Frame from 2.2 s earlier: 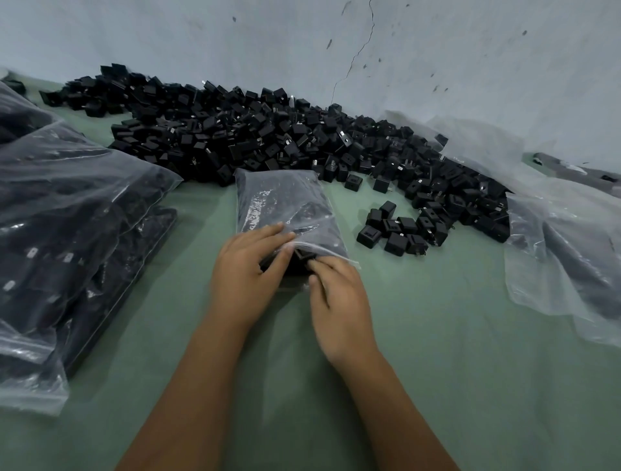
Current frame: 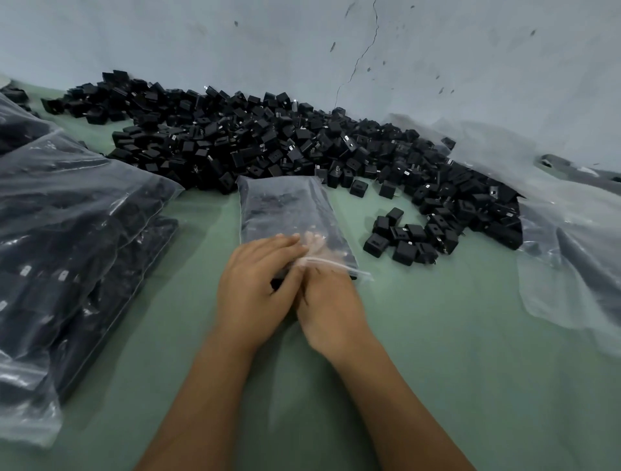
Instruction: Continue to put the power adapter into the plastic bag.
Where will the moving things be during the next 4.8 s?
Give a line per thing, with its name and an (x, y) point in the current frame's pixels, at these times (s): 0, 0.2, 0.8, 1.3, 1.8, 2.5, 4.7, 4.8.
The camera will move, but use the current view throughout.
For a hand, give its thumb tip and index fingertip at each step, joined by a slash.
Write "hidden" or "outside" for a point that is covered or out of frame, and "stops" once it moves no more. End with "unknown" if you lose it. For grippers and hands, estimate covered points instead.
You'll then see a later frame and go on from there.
black power adapter: (405, 253) (405, 253) (400, 255) (426, 257) (390, 266) (307, 266) hidden hidden
left hand: (300, 262)/(303, 246) (302, 269)/(300, 240) (297, 273)/(304, 262) (293, 275)/(301, 262) (295, 277)/(299, 262) (283, 252)/(289, 235) (284, 244)/(293, 233) (285, 244)/(294, 235)
right hand: (297, 284)/(292, 270) (323, 287)/(314, 287) (393, 265)/(396, 240) (414, 258)/(427, 263) (382, 270)/(382, 250) (302, 282)/(295, 254) (281, 262)/(273, 255) (300, 264)/(303, 273)

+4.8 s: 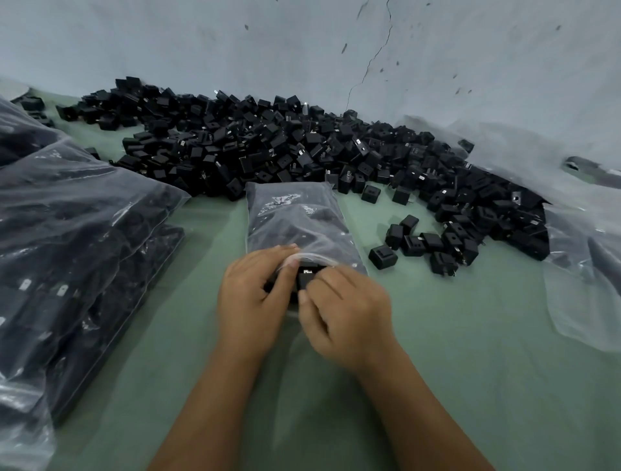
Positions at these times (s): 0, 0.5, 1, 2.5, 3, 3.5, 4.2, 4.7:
clear zip bag of adapters: (299, 235) (304, 247) (302, 239) (297, 235) (297, 236) (298, 239) (304, 246) (306, 247)
black power adapter: (382, 256) (386, 260) (304, 276) hidden hidden hidden hidden hidden
black power adapter: (443, 263) (443, 263) (443, 263) (443, 263) (443, 263) (443, 263) (422, 259) (410, 267)
left hand: (292, 256)/(302, 247) (287, 258)/(298, 252) (286, 255)/(299, 255) (292, 258)/(300, 249) (293, 259)/(299, 251) (288, 258)/(297, 251) (289, 258)/(300, 262) (290, 258)/(299, 262)
right hand: (308, 279)/(310, 287) (382, 257)/(389, 242) (303, 290)/(304, 268) unknown

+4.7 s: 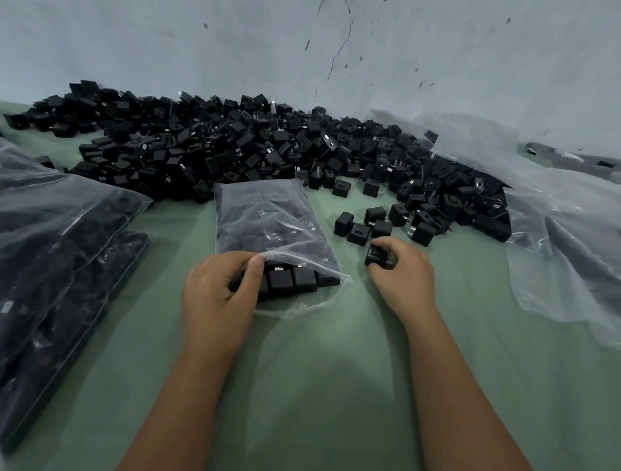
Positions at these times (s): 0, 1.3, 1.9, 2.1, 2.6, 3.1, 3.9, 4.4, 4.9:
clear zip bag of adapters: (272, 243) (266, 232) (265, 229) (265, 228) (262, 229) (263, 228) (267, 239) stops
black power adapter: (379, 256) (283, 269) hidden hidden hidden hidden hidden hidden hidden
black power adapter: (359, 234) (359, 234) (359, 234) (359, 234) (359, 234) (359, 234) (358, 233) (274, 271) (278, 274)
right hand: (374, 261)/(371, 239) (263, 294)/(261, 257) (256, 231)/(269, 205) (255, 216)/(271, 192) (251, 221)/(274, 207) (266, 260)/(270, 259) (350, 239)/(359, 227) (285, 285)/(285, 254) (261, 295)/(263, 271)

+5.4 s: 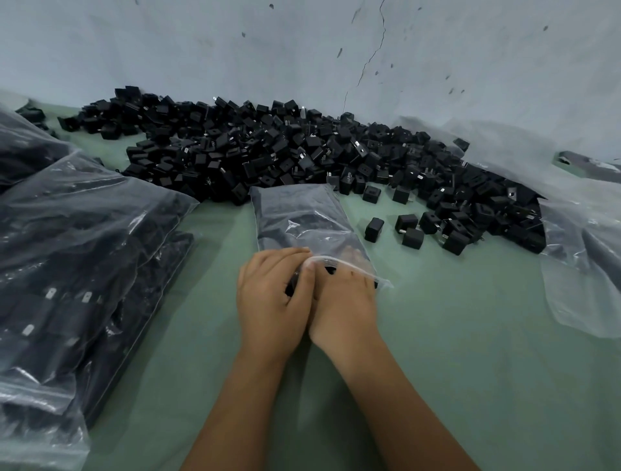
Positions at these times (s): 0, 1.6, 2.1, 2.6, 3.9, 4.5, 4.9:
black power adapter: (413, 238) (413, 238) (409, 240) (397, 265) hidden hidden hidden
left hand: (307, 259)/(312, 253) (305, 254)/(312, 252) (302, 252)/(309, 251) (300, 253)/(305, 248) (279, 266)/(258, 228) (283, 267)/(280, 228) (270, 259)/(252, 212)
right hand: (305, 288)/(306, 271) (313, 283)/(311, 284) (405, 246)/(414, 220) (387, 275)/(403, 254) (297, 291)/(290, 269) (273, 244)/(279, 242) (286, 267)/(275, 239)

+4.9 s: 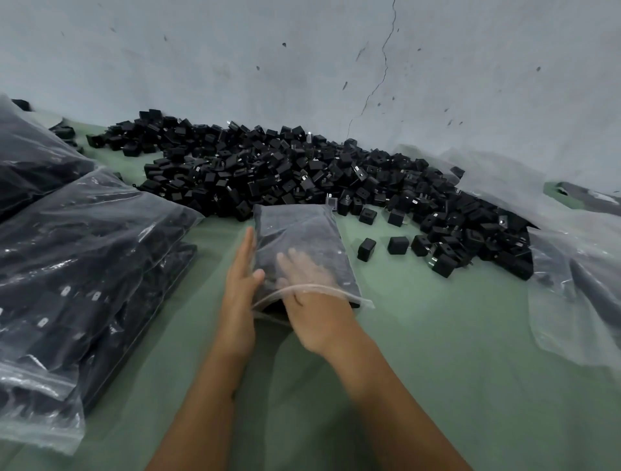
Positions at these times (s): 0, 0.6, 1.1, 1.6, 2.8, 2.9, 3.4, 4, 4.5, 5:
black power adapter: (443, 265) (443, 265) (403, 257) (386, 266) (299, 298) (299, 296) (298, 297) hidden hidden hidden
left hand: (263, 271)/(250, 229) (231, 236)/(270, 226) (222, 227)/(251, 214) (237, 233)/(262, 225) (277, 277)/(278, 268) (277, 277)/(278, 267) (282, 284)/(287, 272) (278, 278)/(280, 264) (278, 278)/(280, 265) (280, 276)/(285, 265)
right hand: (278, 280)/(271, 254) (471, 238)/(482, 228) (408, 244)/(400, 232) (372, 268)/(381, 255) (291, 303)/(297, 299) (299, 305)/(307, 305) (304, 315)/(302, 312) (278, 288)/(278, 282) (269, 255)/(288, 245) (321, 274)/(321, 293)

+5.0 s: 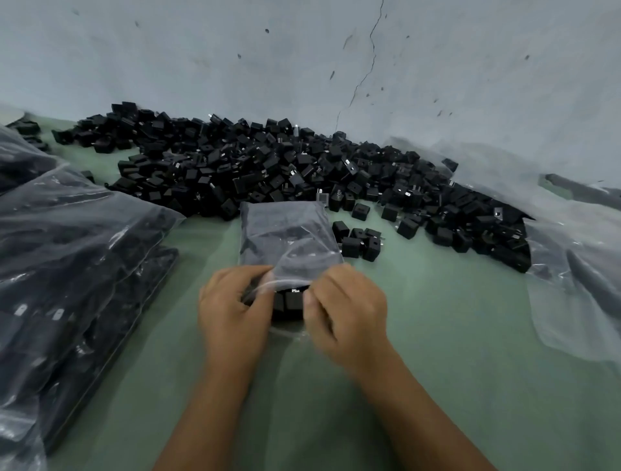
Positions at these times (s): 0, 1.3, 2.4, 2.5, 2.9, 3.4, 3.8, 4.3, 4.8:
black power adapter: (350, 248) (343, 299) (302, 307) (297, 308) (294, 305) hidden hidden hidden hidden
black power adapter: (372, 251) (372, 251) (372, 251) (372, 251) (372, 251) (372, 251) (372, 251) (376, 256) (381, 261)
left hand: (270, 281)/(276, 267) (288, 300)/(288, 273) (283, 294)/(286, 280) (282, 293)/(283, 279) (282, 290)/(282, 279) (284, 287)/(286, 273) (284, 285)/(286, 274) (275, 284)/(286, 276) (278, 280)/(289, 281)
right hand: (315, 277)/(316, 298) (355, 286)/(348, 279) (307, 323)/(302, 309) (311, 330)/(307, 307) (306, 328)/(306, 302) (285, 291)/(286, 279) (281, 251)/(291, 237) (344, 265)/(332, 266) (370, 267)/(379, 248)

